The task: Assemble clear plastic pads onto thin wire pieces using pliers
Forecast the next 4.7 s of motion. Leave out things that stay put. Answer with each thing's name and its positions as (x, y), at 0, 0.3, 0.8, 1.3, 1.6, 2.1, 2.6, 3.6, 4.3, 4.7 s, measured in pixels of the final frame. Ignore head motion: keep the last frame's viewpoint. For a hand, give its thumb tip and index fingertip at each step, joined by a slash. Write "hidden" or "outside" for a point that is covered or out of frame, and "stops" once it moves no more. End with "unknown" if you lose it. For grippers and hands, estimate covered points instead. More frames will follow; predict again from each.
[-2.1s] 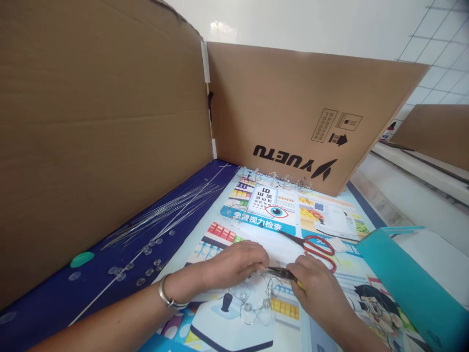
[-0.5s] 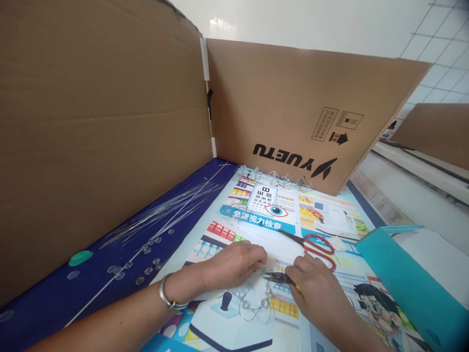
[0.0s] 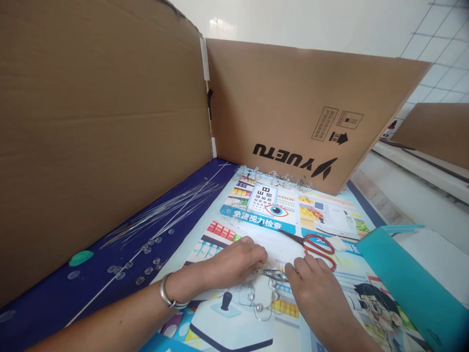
yellow-handled needle-nose pliers: (281, 277) (281, 275) (282, 272) (280, 276) (279, 277) (281, 277) (280, 274) (284, 275) (288, 271) (288, 270)
bent wire piece with clear pads: (261, 295) (265, 294) (265, 288) (264, 291) (265, 294) (266, 291) (263, 293) (266, 293) (264, 285) (264, 284)
right hand: (256, 274)/(247, 268) (257, 273)/(247, 265) (258, 273)/(248, 263) (256, 278)/(247, 270) (255, 281)/(247, 279) (257, 279)/(248, 273) (256, 273)/(247, 264) (258, 277)/(250, 277) (252, 272)/(246, 272) (251, 272)/(246, 270)

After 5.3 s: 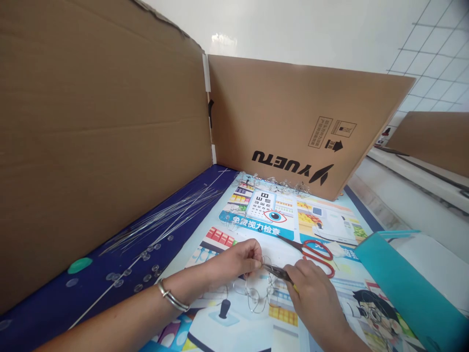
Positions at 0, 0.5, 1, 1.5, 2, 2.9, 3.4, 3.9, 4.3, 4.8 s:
right hand: (251, 275)/(243, 269) (254, 273)/(245, 264) (254, 274)/(245, 262) (256, 274)/(245, 262) (256, 270)/(246, 259) (250, 273)/(242, 264) (255, 271)/(247, 260) (253, 271)/(245, 263) (252, 271)/(245, 262) (259, 269)/(248, 258)

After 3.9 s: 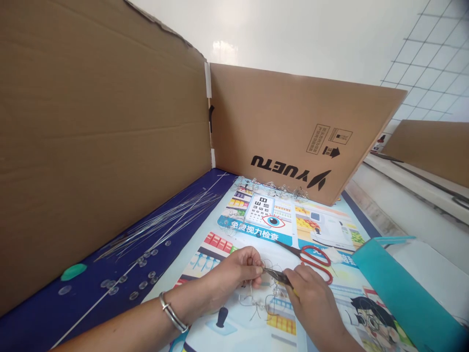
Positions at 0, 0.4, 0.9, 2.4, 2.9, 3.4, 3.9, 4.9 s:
right hand: (251, 278)/(244, 270) (250, 278)/(243, 269) (257, 276)/(246, 265) (251, 277)/(243, 266) (256, 274)/(248, 262) stops

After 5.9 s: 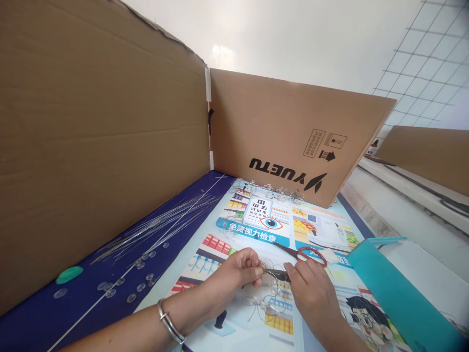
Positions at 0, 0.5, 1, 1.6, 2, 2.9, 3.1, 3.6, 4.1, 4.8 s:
right hand: (253, 271)/(245, 262) (254, 273)/(245, 263) (254, 273)/(245, 263) (254, 272)/(246, 264) (254, 272)/(246, 264) (253, 274)/(244, 265) (254, 274)/(245, 265) (254, 274)/(245, 265) (254, 274)/(246, 266) (245, 280)/(240, 280)

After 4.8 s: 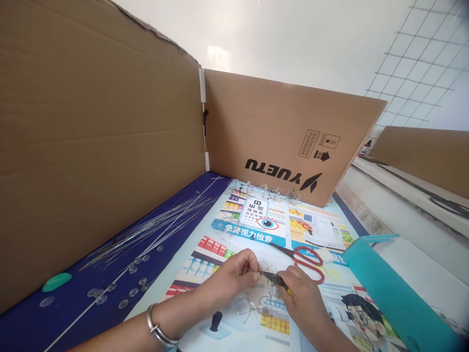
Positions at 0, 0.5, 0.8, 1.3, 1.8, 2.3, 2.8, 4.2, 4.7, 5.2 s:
left hand: (219, 273)/(214, 271) (220, 273)/(215, 270) (219, 272)/(215, 270) (220, 271)/(215, 270) (219, 272)/(214, 271) (220, 272)/(214, 271) (220, 273)/(214, 270) (220, 271)/(213, 269) (218, 266)/(210, 265) (217, 262)/(208, 263)
right hand: (241, 280)/(236, 280) (243, 279)/(238, 279) (244, 277)/(238, 275) (247, 274)/(241, 268) (249, 272)/(242, 266) (249, 272)/(242, 267) (249, 272)/(242, 266) (249, 271)/(243, 272) (245, 274)/(241, 269) (245, 275)/(240, 269)

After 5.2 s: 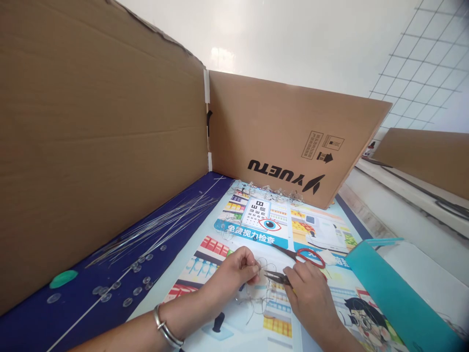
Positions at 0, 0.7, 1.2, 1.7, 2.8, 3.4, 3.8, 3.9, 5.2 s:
yellow-handled needle-nose pliers: (282, 280) (275, 287) (277, 285) (273, 287) (273, 287) (276, 289) (284, 285) stops
right hand: (248, 277)/(243, 271) (247, 286)/(244, 289) (249, 285)/(243, 287) (246, 286)/(241, 290) (244, 287)/(239, 287) (248, 291)/(240, 289) (244, 284)/(239, 285) (244, 283)/(240, 285) (241, 287)/(245, 298)

